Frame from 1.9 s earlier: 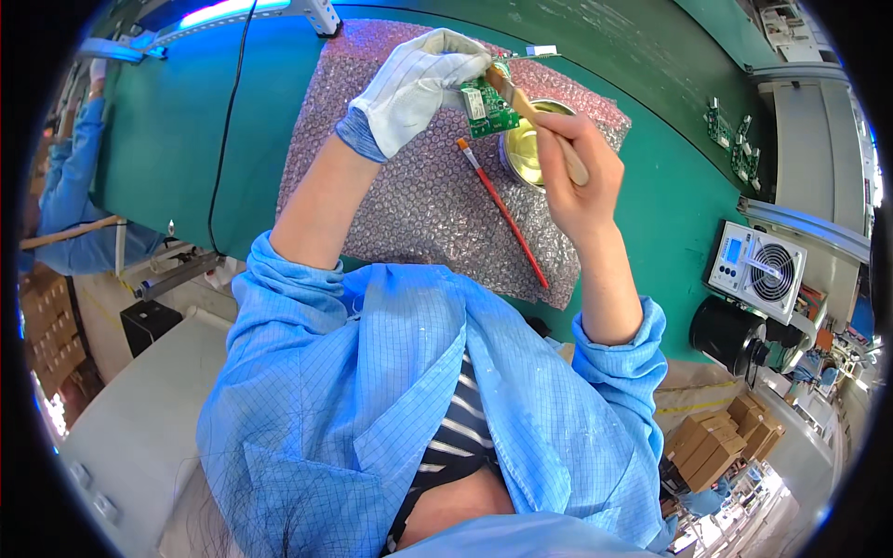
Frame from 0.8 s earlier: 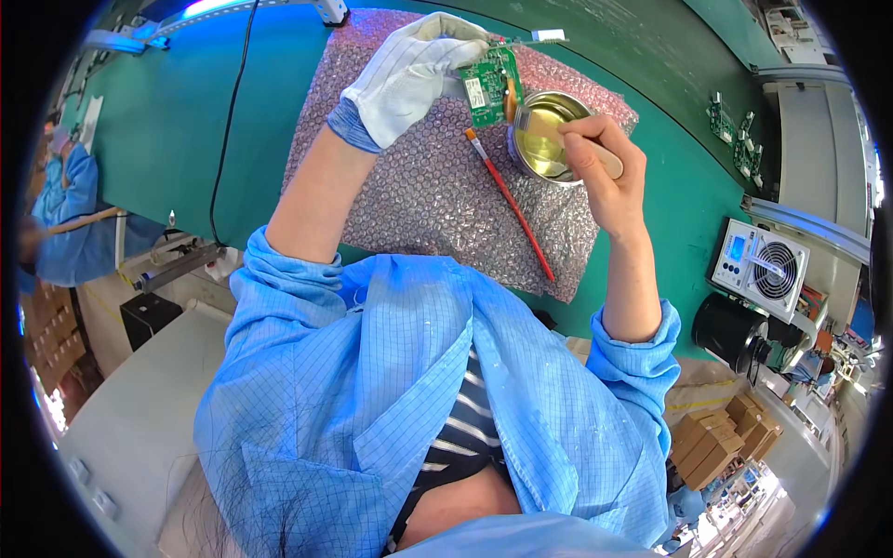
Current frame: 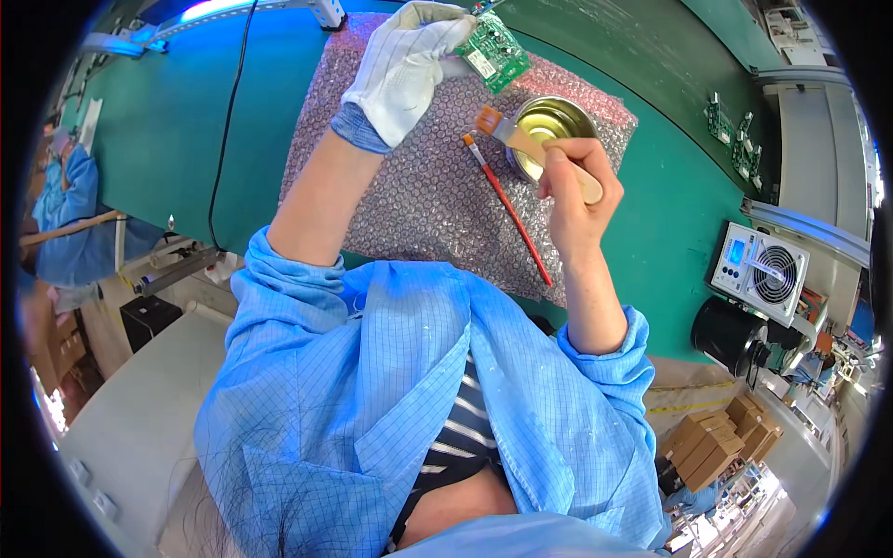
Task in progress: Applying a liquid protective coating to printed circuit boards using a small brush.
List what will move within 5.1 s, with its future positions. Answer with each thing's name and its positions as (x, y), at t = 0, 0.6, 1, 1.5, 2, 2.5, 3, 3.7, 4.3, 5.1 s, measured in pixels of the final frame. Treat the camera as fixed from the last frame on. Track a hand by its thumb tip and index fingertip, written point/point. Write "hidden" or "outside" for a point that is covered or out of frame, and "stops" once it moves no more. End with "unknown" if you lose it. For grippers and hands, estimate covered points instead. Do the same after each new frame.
wide wooden-handled brush: (536, 151) (656, 166) (723, 137) (721, 118) (623, 8) (606, 110) (608, 183) (650, 197) (645, 220) (581, 150)
green circuit board: (493, 53) outside outside outside outside hidden hidden hidden hidden hidden
green circuit board: (719, 123) (719, 123) (719, 123) (710, 106) (605, 6) (489, 57) (488, 108) (493, 112) (510, 104) (518, 155)
left hand: (461, 24)/(466, 14) outside (450, 20)/(441, 11) (433, 30)/(421, 24) (599, 15)/(590, 19) (456, 31)/(454, 31) (443, 84)/(459, 70) (457, 69)/(471, 63) (479, 62)/(491, 54) (522, 108)/(532, 100)
right hand: (552, 151)/(547, 151) (666, 182)/(661, 171) (705, 137)/(717, 134) (708, 120)/(717, 112) (606, 31)/(620, 12) (601, 130)/(609, 118) (620, 184)/(615, 184) (663, 206)/(658, 200) (649, 239)/(650, 223) (597, 167)/(588, 151)

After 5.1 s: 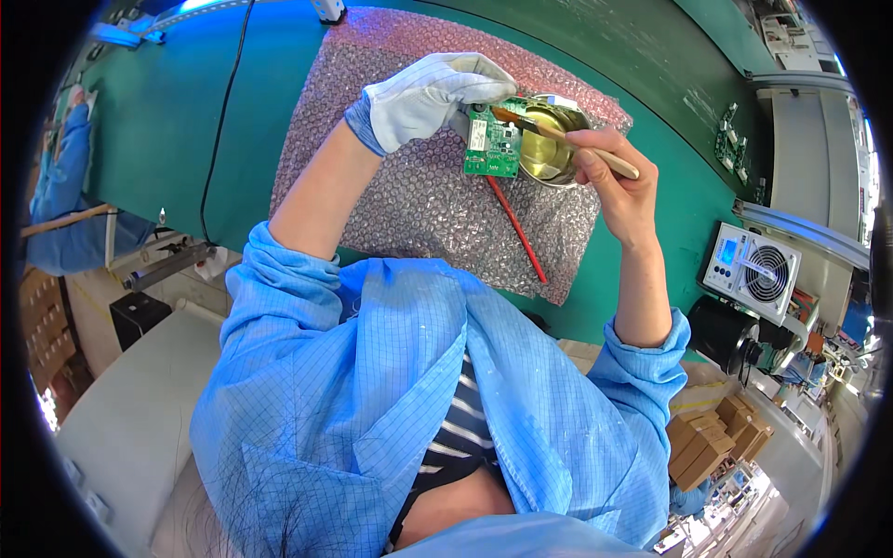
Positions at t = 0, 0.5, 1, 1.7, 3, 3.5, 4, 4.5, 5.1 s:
wide wooden-handled brush: (562, 138) (564, 167) (576, 169) (551, 136) (561, 161) (636, 140) (715, 149) (732, 145) (641, 43)
green circuit board: (494, 141) (493, 117) (495, 107) (505, 115) (509, 75) (494, 48) outside stops
green circuit board: (726, 151) (726, 151) (726, 151) (726, 151) (726, 151) (726, 151) (726, 151) (718, 135) (620, 45)
left hand: (501, 95)/(513, 88) (498, 78)/(503, 72) (498, 64)/(504, 63) (511, 73)/(509, 68) (484, 53)/(487, 44) (477, 4)/(479, 8) outside (410, 29)/(405, 23) (593, 42)/(603, 52)
right hand: (578, 154)/(570, 139) (573, 169)/(564, 162) (581, 174)/(576, 164) (561, 143)/(559, 131) (571, 161)/(567, 158) (642, 155)/(638, 143) (697, 149)/(706, 145) (718, 146)/(719, 139) (616, 61)/(633, 52)

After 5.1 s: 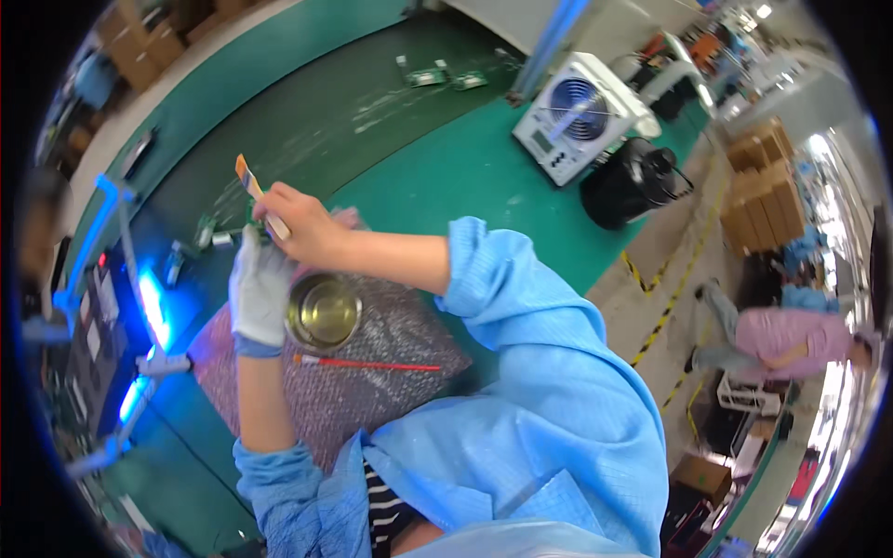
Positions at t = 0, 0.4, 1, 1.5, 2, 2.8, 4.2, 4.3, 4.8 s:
wide wooden-handled brush: (261, 198) (294, 287) (373, 286) (382, 274) (350, 283) (325, 319) (302, 356) (319, 354) (312, 325)
green circuit board: (251, 230) (227, 330) (245, 368) (257, 358) (277, 356) (285, 353) (265, 358) stops
left hand: (254, 236)/(269, 224) (239, 339)/(221, 317) (213, 369)/(217, 357) (226, 364)/(228, 341) (263, 349)/(255, 327) (258, 334)/(265, 315) (233, 347)/(240, 330) stops
right hand: (271, 228)/(263, 215) (301, 309)/(293, 293) (378, 276)/(378, 279) (385, 262)/(387, 265) (360, 277)/(358, 273) (329, 318)/(329, 312) (306, 360)/(299, 354) (325, 357)/(320, 349) (317, 323)/(315, 321)

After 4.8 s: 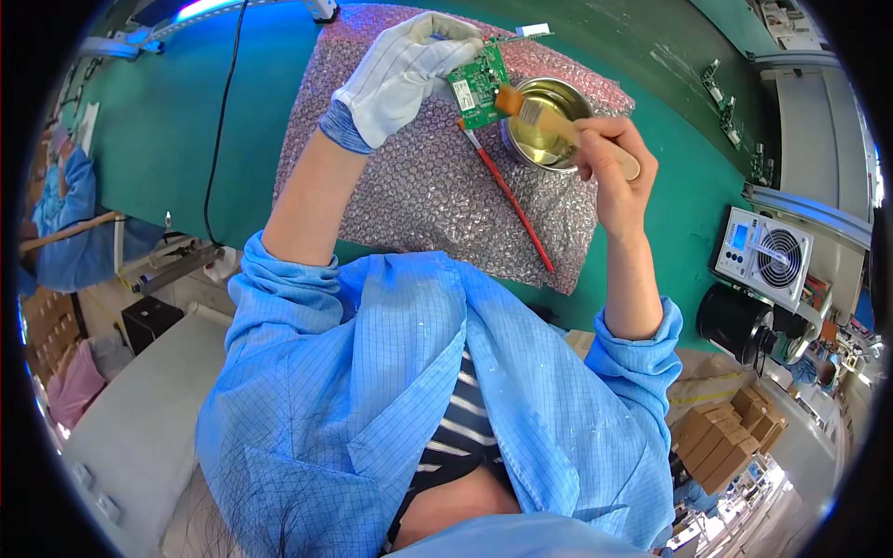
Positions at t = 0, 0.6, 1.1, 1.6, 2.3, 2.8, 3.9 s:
wide wooden-handled brush: (568, 131) (520, 151) (534, 146) (642, 139) (653, 176) stops
green circuit board: (479, 86) (488, 59) (478, 58) (468, 21) outside stops
left hand: (468, 46)/(475, 42) (456, 31)/(463, 18) (454, 27)/(455, 17) outside outside (264, 70)/(251, 73) (272, 61)/(258, 70)
right hand: (579, 137)/(570, 132) (541, 147)/(537, 150) (552, 148)/(548, 147) (637, 161)/(640, 149) (623, 189)/(642, 177) (619, 182)/(642, 167) (628, 179)/(648, 165)

